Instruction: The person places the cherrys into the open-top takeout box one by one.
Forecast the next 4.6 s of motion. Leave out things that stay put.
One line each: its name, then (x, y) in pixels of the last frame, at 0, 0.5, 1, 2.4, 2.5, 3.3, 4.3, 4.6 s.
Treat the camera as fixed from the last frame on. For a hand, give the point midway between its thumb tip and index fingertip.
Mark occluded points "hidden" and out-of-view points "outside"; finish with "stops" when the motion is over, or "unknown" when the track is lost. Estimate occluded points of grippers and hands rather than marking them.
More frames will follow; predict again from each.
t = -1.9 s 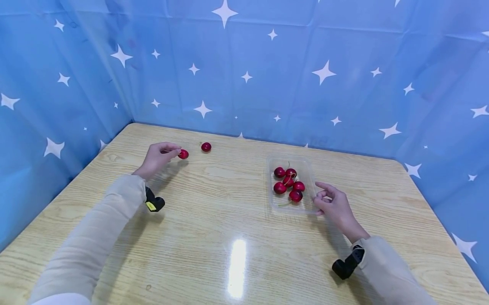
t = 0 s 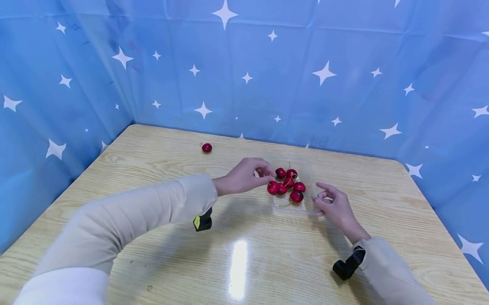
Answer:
red cherry: (273, 187) (291, 186) (290, 185) (290, 190) stops
left hand: (279, 179) (299, 175) (297, 175) (302, 177) (302, 177) (294, 163) (228, 146) (217, 141)

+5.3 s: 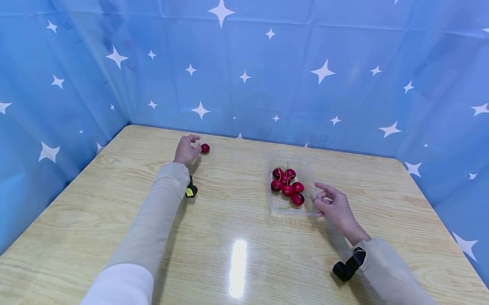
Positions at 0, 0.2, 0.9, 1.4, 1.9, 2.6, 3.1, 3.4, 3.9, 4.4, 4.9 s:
dark red cherry: (205, 148) (205, 148) (205, 149) (206, 150) (207, 151) (211, 154) (217, 160) (214, 163) (220, 167) (235, 175) (254, 183)
left hand: (206, 142) (205, 144) (207, 149) (206, 153) (207, 156) (211, 156) (219, 158) (220, 158) (227, 162) (243, 172) (260, 176)

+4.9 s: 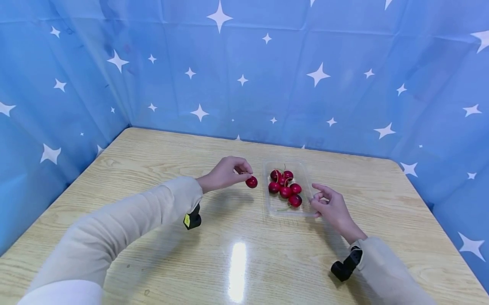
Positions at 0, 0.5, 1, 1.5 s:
dark red cherry: (251, 182) (277, 186) (291, 189) (297, 175)
left hand: (257, 176) (285, 180) (300, 181) (304, 167)

